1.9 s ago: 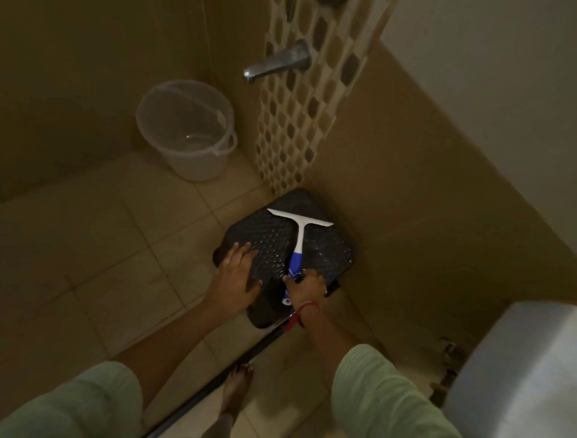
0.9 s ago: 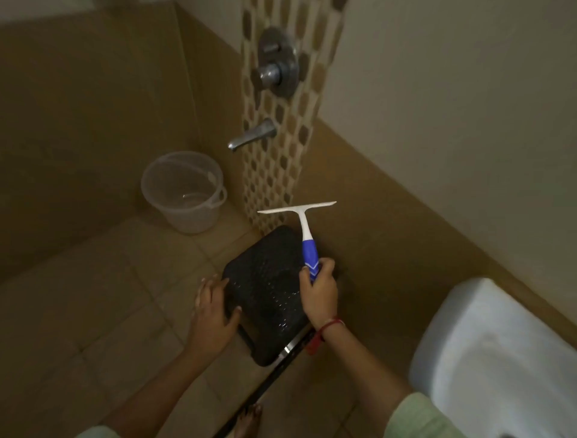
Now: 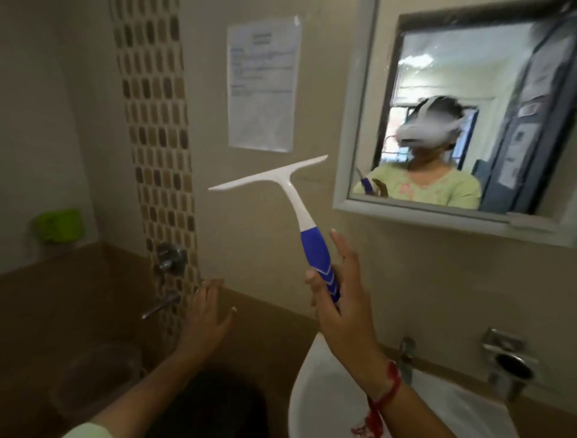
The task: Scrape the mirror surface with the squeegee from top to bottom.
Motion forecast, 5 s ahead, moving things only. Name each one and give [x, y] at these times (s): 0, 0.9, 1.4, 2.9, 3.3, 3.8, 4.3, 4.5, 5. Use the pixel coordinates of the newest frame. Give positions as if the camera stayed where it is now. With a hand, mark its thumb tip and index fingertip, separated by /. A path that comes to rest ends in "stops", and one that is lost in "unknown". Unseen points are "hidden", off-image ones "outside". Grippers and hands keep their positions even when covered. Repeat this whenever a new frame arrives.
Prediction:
white squeegee with blue handle: [308, 228] outside outside outside [442, 3] outside outside [436, 30] outside
left hand: [235, 306]/[223, 278] [371, 81]/[369, 37] [358, 57]/[351, 24] [358, 63]/[351, 35] stops
right hand: [312, 271]/[328, 233] [464, 9]/outside outside [431, 15]/outside [421, 49]/outside [421, 50]/outside [421, 39]/outside [406, 88]/[444, 22] [422, 42]/outside

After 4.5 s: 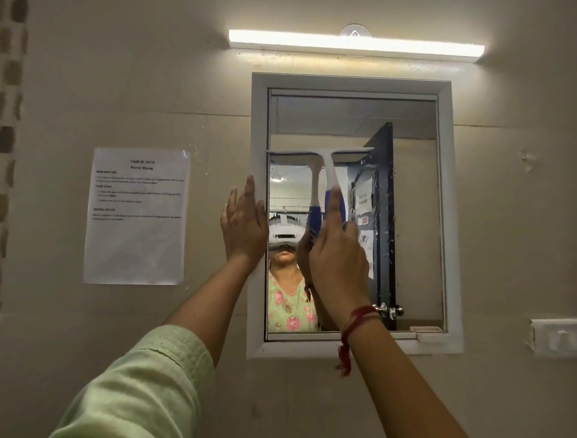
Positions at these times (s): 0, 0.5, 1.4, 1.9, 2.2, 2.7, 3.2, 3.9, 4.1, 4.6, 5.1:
white squeegee with blue handle: [333, 186] [332, 152] [324, 174] [325, 192] [325, 200] [324, 214] [328, 210] [323, 262] [322, 288] [322, 300] [323, 319]
right hand: [315, 229]/[340, 182] [320, 192]/[340, 147] [311, 206]/[333, 168] [309, 225]/[336, 188] [308, 234]/[334, 195] [309, 246]/[336, 211] [313, 243]/[337, 207] [308, 299]/[331, 266] [305, 327]/[326, 294] [303, 342]/[328, 305] [303, 365]/[326, 320]

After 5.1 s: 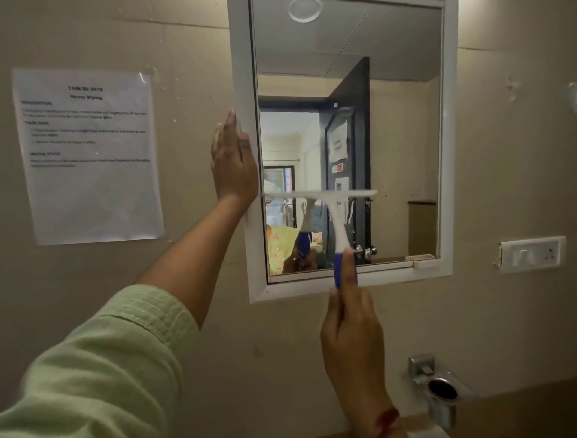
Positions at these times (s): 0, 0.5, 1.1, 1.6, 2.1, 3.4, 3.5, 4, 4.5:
white squeegee with blue handle: [343, 250] [341, 268] [344, 264] [346, 263] [348, 282] [346, 331] [347, 341] [372, 327] [394, 98]
right hand: [325, 298]/[347, 250] [319, 311]/[343, 268] [328, 312]/[351, 268] [332, 307]/[354, 266] [338, 324]/[357, 283] [331, 375]/[350, 336] [332, 384]/[348, 343] [351, 366]/[371, 327] [383, 135]/[408, 94]

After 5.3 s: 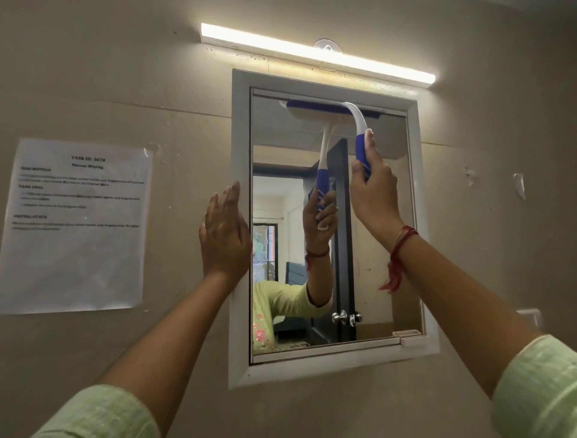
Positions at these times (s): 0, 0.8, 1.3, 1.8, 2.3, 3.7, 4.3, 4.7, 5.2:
white squeegee with blue handle: [362, 135] [366, 178] [369, 208] [372, 229] [373, 252] [375, 292] [378, 357] [385, 350] [392, 380]
right hand: [358, 158]/[374, 129] [359, 205]/[376, 170] [358, 238]/[378, 204] [360, 262]/[380, 227] [362, 286]/[380, 249] [362, 327]/[383, 292] [365, 402]/[383, 360] [374, 393]/[393, 353] [381, 428]/[397, 381]

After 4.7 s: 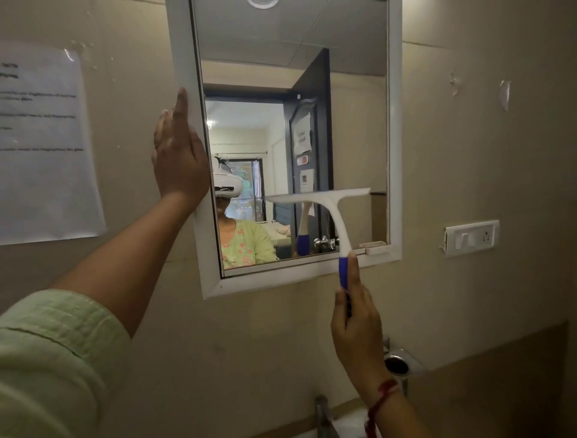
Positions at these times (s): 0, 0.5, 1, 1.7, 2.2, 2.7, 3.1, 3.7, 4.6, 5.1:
white squeegee with blue handle: [345, 255] [352, 280] [365, 313] [385, 50] [373, 28] [371, 41] [373, 61] [375, 105] [374, 157] [375, 193]
right hand: [334, 292]/[351, 256] [339, 318]/[355, 281] [349, 353]/[365, 311] [376, 87]/[396, 44] [366, 60]/[386, 19] [363, 71]/[385, 29] [365, 93]/[386, 53] [366, 136]/[388, 97] [365, 188]/[385, 152] [366, 225]/[385, 189]

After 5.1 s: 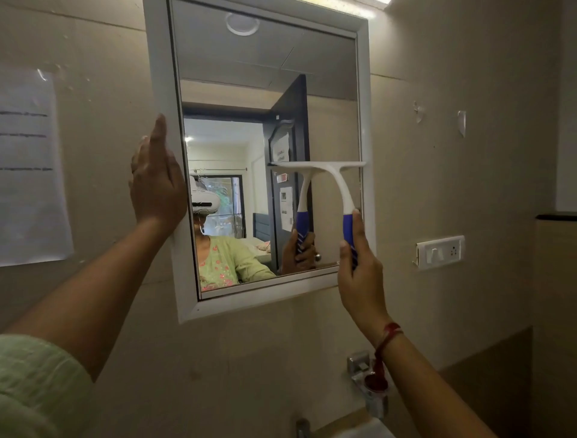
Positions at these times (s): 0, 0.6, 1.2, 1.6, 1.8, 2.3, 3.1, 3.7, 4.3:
white squeegee with blue handle: [349, 213] [350, 263] [354, 309] [355, 312] [357, 326] [300, 204] [253, 51] [254, 78] [261, 157]
right hand: [341, 244]/[358, 210] [339, 295]/[356, 265] [343, 344]/[358, 310] [346, 349]/[360, 313] [350, 366]/[364, 326] [293, 239]/[311, 198] [247, 87]/[268, 42] [247, 119]/[263, 71] [247, 195]/[270, 156]

